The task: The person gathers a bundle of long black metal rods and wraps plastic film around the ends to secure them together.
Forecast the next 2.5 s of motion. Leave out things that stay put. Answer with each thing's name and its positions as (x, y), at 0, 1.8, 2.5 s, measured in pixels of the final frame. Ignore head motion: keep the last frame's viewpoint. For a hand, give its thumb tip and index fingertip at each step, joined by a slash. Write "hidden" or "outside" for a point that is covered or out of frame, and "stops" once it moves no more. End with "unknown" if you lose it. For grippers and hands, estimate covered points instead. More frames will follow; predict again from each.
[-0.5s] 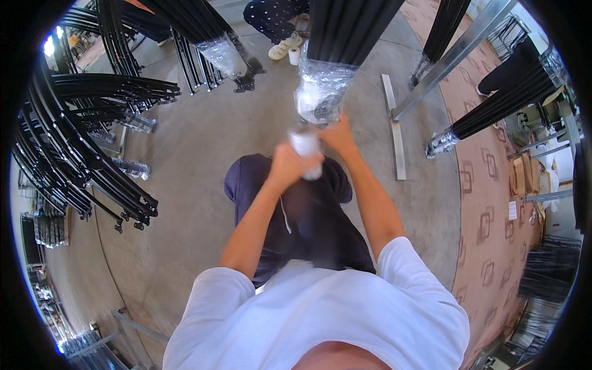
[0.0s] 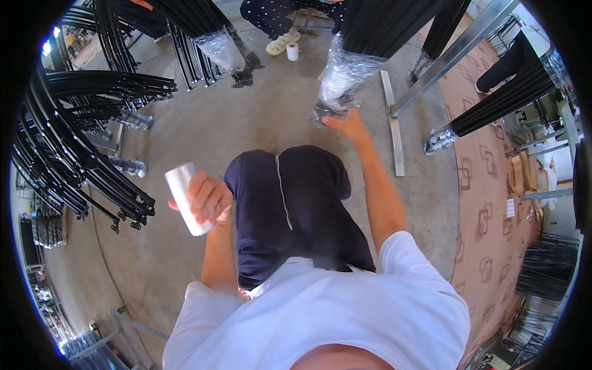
roll of clear plastic film: (190, 199) (300, 122) (273, 125)
bundle of black metal rods with film-wrapped end: (367, 39) (356, 18) (356, 18)
left hand: (175, 201)/(195, 193) (301, 111)/(308, 107) (258, 150)/(260, 108)
right hand: (322, 117)/(335, 91) (317, 134)/(310, 115) (293, 133)/(289, 103)

